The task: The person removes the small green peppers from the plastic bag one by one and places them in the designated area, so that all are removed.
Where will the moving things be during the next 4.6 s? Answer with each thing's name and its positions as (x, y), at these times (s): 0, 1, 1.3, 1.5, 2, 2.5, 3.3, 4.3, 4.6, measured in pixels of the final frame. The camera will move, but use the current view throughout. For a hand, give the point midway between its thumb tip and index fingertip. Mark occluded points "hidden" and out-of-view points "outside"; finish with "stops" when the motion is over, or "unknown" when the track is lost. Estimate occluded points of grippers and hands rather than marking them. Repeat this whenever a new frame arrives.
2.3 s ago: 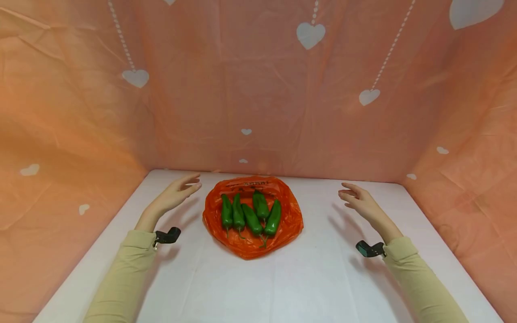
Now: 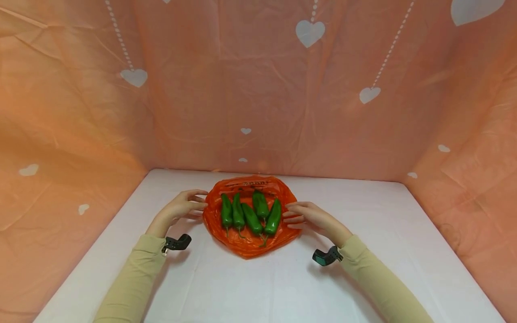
small green pepper: (274, 218) (274, 218) (274, 218) (271, 217) (271, 216) (271, 216) (275, 206) (293, 187) (303, 188)
right hand: (284, 208) (276, 208) (273, 208) (272, 208) (271, 209) (270, 209) (275, 197) (294, 180) (304, 180)

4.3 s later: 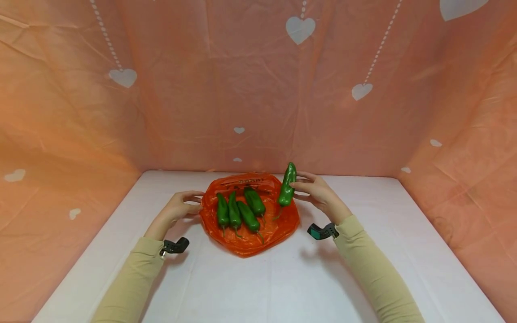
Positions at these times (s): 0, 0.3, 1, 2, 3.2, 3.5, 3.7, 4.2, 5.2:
small green pepper: (288, 186) (298, 185) (313, 197) (312, 203) stops
right hand: (289, 178) (299, 178) (314, 191) (313, 198) (316, 196) (320, 189) (320, 183) (311, 177) (287, 176)

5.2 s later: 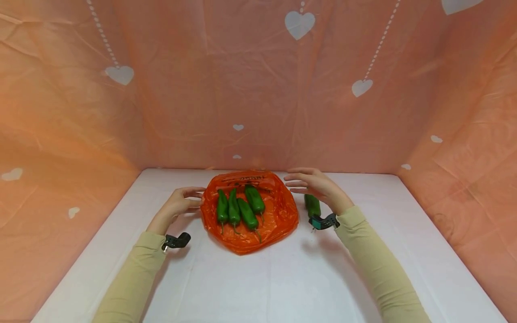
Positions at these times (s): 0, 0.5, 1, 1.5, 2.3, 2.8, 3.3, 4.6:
right hand: (287, 174) (273, 182) (266, 188) (263, 191) (256, 194) (254, 194) (252, 195) (253, 199)

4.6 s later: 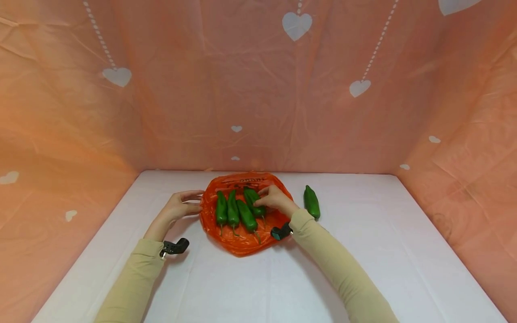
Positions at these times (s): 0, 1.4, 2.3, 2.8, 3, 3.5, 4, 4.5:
small green pepper: (254, 202) (256, 202) (267, 186) (286, 181) (292, 180) (307, 180) (324, 185) (331, 190)
right hand: (252, 200) (253, 201) (266, 186) (285, 181) (291, 181) (307, 180) (324, 185) (332, 191)

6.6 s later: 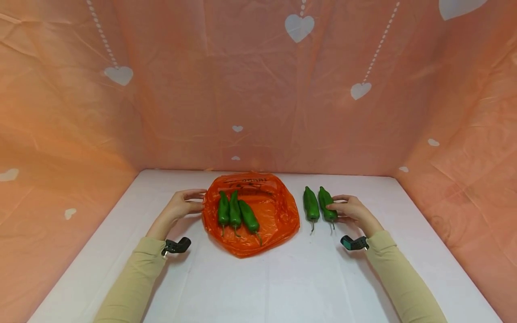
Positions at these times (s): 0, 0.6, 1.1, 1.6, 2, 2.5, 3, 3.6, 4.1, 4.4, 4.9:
right hand: (326, 203) (325, 204) (327, 203) (334, 197) (335, 187) (322, 180) (304, 181) (287, 188) (273, 198) (268, 202) (260, 206)

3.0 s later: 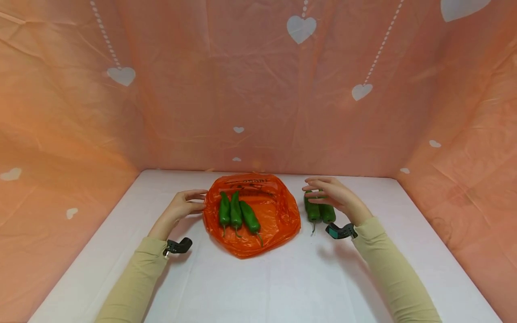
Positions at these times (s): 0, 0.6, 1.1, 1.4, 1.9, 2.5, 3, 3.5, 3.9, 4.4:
right hand: (305, 182) (288, 189) (274, 198) (269, 203) (261, 206) (256, 208) (251, 208) (249, 211) stops

